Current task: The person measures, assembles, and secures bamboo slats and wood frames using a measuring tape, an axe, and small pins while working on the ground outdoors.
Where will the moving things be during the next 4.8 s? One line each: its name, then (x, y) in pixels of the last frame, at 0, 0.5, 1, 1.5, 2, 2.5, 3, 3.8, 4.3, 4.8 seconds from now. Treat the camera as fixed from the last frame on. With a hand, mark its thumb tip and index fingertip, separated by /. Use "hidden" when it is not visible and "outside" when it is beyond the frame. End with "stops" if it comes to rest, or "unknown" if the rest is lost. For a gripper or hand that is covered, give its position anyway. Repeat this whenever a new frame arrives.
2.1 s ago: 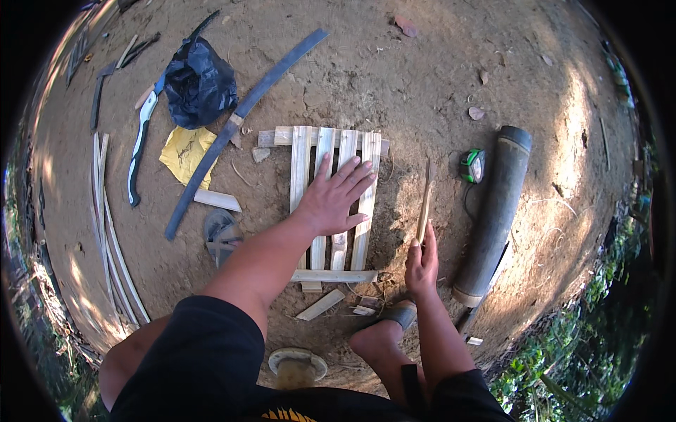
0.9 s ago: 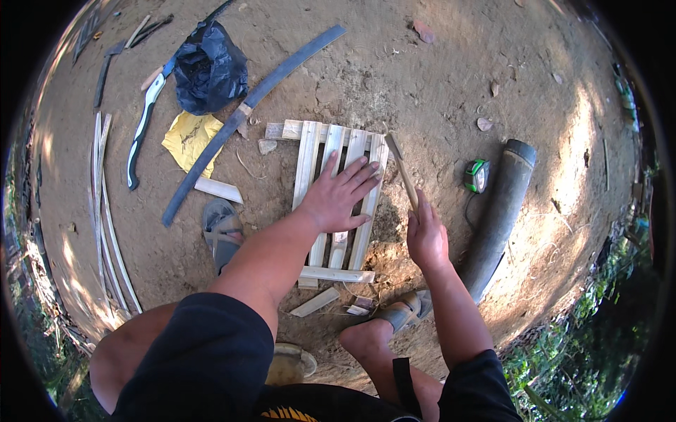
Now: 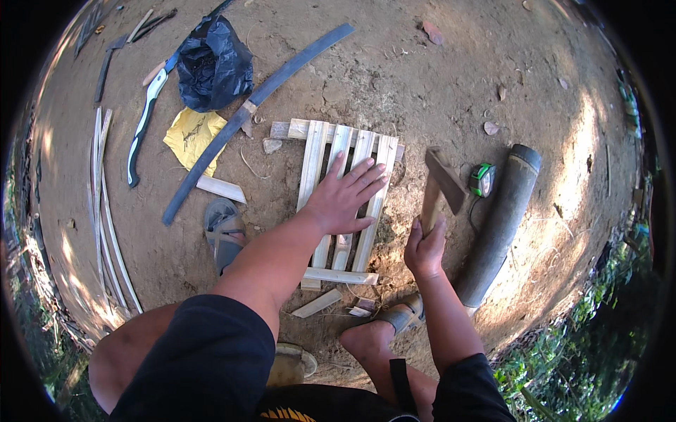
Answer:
small axe with wooden handle: (433, 194) (407, 164) (387, 150) (395, 167) (426, 166) (393, 149) (354, 141) (374, 158) (375, 156) (347, 138)
right hand: (412, 220)/(422, 202) (409, 202)/(419, 178) (399, 198)/(406, 167) (408, 206)/(415, 182) (408, 199)/(418, 182) (404, 192)/(412, 169) (376, 185)/(377, 155) (394, 189)/(402, 173) (400, 188)/(406, 171) (372, 179)/(372, 149)

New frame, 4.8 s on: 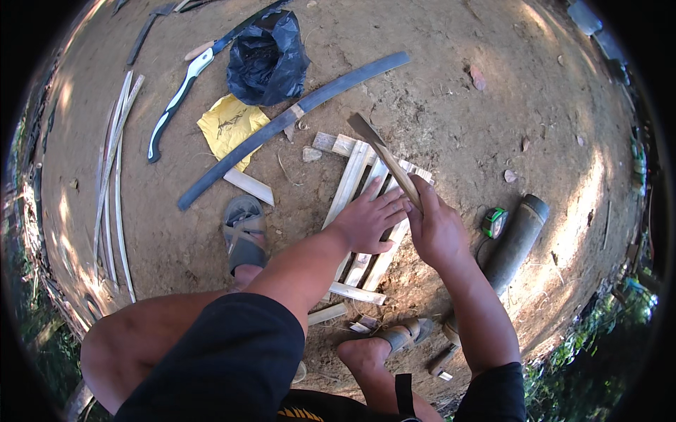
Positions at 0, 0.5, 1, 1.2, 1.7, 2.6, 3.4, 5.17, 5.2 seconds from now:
small axe with wooden handle: (391, 164) (388, 170) (408, 166) (400, 169) (455, 239) (445, 281) (436, 347) (442, 263) (442, 265)
slatted bamboo panel: (371, 222) (371, 222) (371, 222) (371, 222) (367, 227) (385, 211) (338, 265) (352, 220) (352, 221)
left hand: (390, 245)/(403, 210) (391, 245)/(401, 211) (394, 245)/(408, 210) (392, 242)/(407, 208) (383, 225)/(395, 191) (335, 156)/(340, 149) (255, 219)/(278, 196) (374, 219)/(372, 180) (374, 219)/(369, 180)
right hand: (408, 207)/(413, 179) (406, 213)/(409, 185) (413, 205)/(419, 187) (411, 208)/(417, 194) (442, 274)/(461, 259) (417, 293)/(428, 287) (402, 336)/(415, 309) (426, 281)/(451, 266) (425, 284)/(451, 269)

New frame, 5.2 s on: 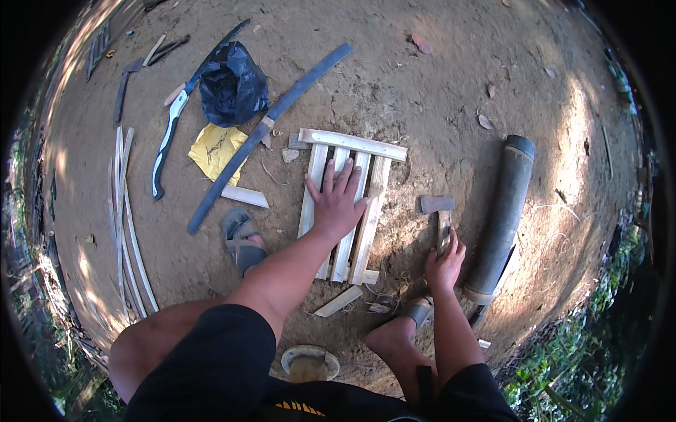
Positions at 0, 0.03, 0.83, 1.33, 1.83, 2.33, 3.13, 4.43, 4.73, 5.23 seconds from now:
small axe with wooden handle: (444, 227) (444, 228) (445, 242) (445, 242) (445, 242) (448, 234) (413, 182) (406, 166) (391, 162) (386, 157)
left hand: (366, 200)/(354, 165) (366, 200)/(351, 165) (360, 193)/(338, 161) (360, 193)/(337, 160) (364, 188)/(347, 156) (383, 205)/(381, 170) stops
right hand: (434, 249)/(454, 227) (434, 252)/(454, 230) (383, 290)/(390, 265) (387, 287)/(395, 263) (386, 276)/(402, 251) (439, 267)/(456, 242) (414, 214)/(423, 197) (406, 202)/(415, 182) (406, 199)/(412, 181) (407, 192)/(409, 169)

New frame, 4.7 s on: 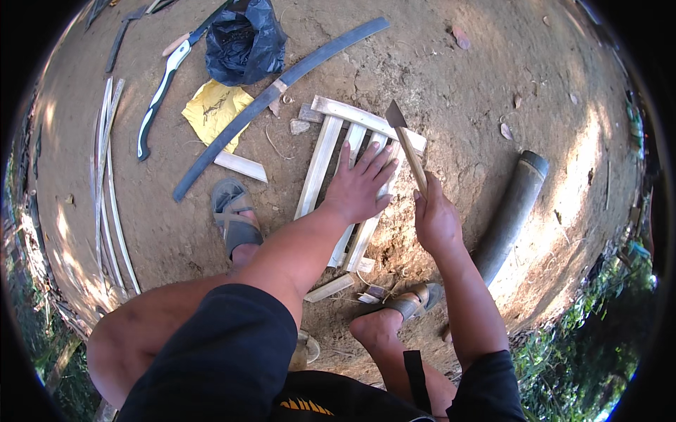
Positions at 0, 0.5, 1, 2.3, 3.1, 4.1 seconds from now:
small axe with wooden handle: (410, 153) (407, 148) (413, 149) (387, 143) (351, 115) (363, 131)
right hand: (419, 196)/(427, 178) (423, 190)/(429, 166) (431, 190)/(436, 171) (412, 178)/(417, 155) (372, 162)/(375, 121) (392, 171)/(398, 154)

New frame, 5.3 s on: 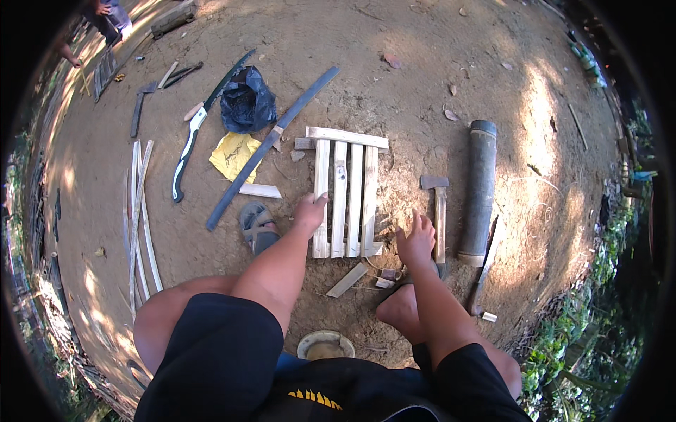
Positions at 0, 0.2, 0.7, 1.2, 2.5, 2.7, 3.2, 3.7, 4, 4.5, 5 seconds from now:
slatted bamboo panel: (346, 194) (349, 191) (361, 201) (457, 304) (341, 288) (348, 289) (356, 280) (363, 279) (366, 290) (375, 291) (376, 289)
left hand: (327, 197)/(320, 198) (329, 185)/(331, 193) (314, 172)/(327, 177) (362, 307)/(364, 264) (302, 261)/(310, 269) (315, 267)/(319, 272) (309, 274)/(323, 275) (293, 295)/(312, 290) (291, 313)/(312, 302) (295, 317)/(317, 306) (286, 318)/(315, 305)
right hand: (401, 230)/(419, 210) (388, 228)/(404, 210) (431, 269)/(437, 245) unknown

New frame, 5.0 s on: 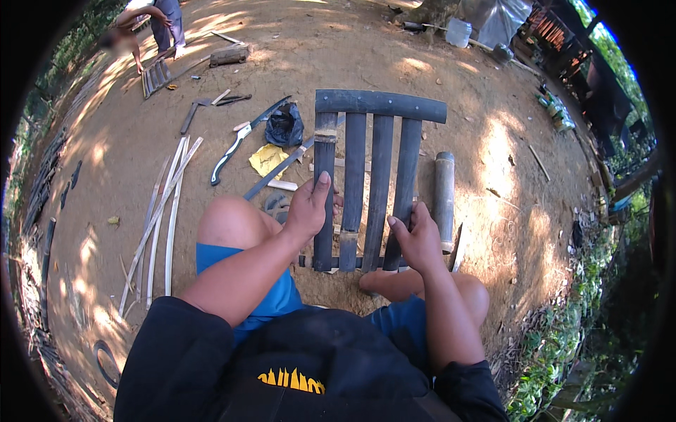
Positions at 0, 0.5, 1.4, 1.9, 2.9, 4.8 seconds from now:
slatted bamboo panel: (369, 181) (366, 181) (364, 184) (363, 183) (409, 239) (359, 175)
folding saw with white and black handle: (244, 132) (244, 132) (244, 132) (244, 132) (244, 132) (459, 142)
left hand: (325, 172)/(334, 191) (321, 170)/(333, 189) (320, 169)/(332, 190) (322, 170)/(334, 190) (236, 183)/(231, 186) (354, 177)/(359, 161)
right hand: (392, 220)/(405, 214) (390, 217)/(404, 212) (388, 217)/(404, 210) (390, 214)/(402, 210) (427, 237)/(427, 242) (419, 166)/(426, 169)

